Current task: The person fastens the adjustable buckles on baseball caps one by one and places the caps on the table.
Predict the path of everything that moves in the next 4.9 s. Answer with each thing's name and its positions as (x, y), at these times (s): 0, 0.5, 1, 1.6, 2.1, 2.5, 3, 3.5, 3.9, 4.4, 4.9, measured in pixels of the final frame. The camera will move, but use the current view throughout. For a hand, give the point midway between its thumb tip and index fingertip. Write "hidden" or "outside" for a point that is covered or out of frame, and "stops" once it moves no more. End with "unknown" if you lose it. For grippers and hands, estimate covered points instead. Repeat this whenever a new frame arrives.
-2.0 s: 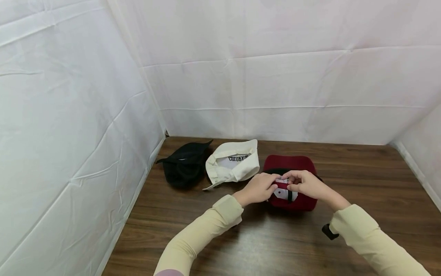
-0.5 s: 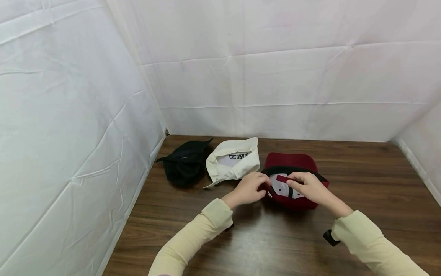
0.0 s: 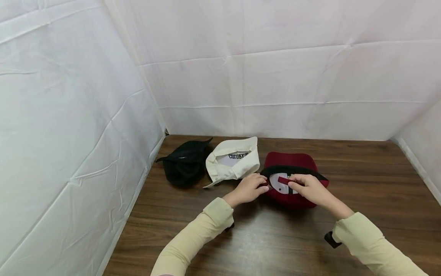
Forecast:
left hand: (268, 185) (271, 181) (270, 181) (272, 188) (273, 191) (276, 192) (275, 189) (272, 183) (276, 186) stops
right hand: (287, 184) (284, 189) (284, 197) (281, 196) (281, 191) (281, 190) (282, 187) (283, 188) (284, 187) (283, 188) (281, 190)

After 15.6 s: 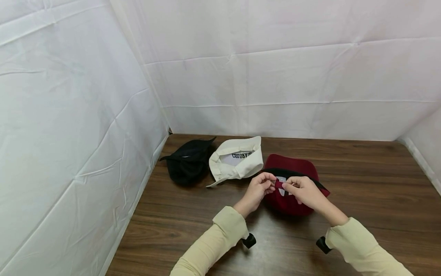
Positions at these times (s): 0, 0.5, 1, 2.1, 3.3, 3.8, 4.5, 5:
left hand: (273, 179) (274, 180) (277, 180) (277, 180) (276, 179) (265, 175) (277, 176) (284, 184)

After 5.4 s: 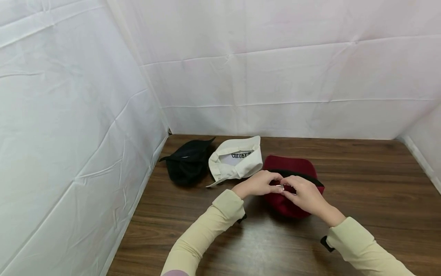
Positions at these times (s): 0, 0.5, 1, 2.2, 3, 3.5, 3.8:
burgundy baseball cap: (291, 186) (290, 187) (287, 191) (287, 194) stops
left hand: (283, 185) (283, 183) (277, 193) (273, 184) (272, 184) (272, 181) (272, 179)
right hand: (281, 187) (281, 185) (287, 188) (289, 197) (293, 199) (292, 196) (289, 192)

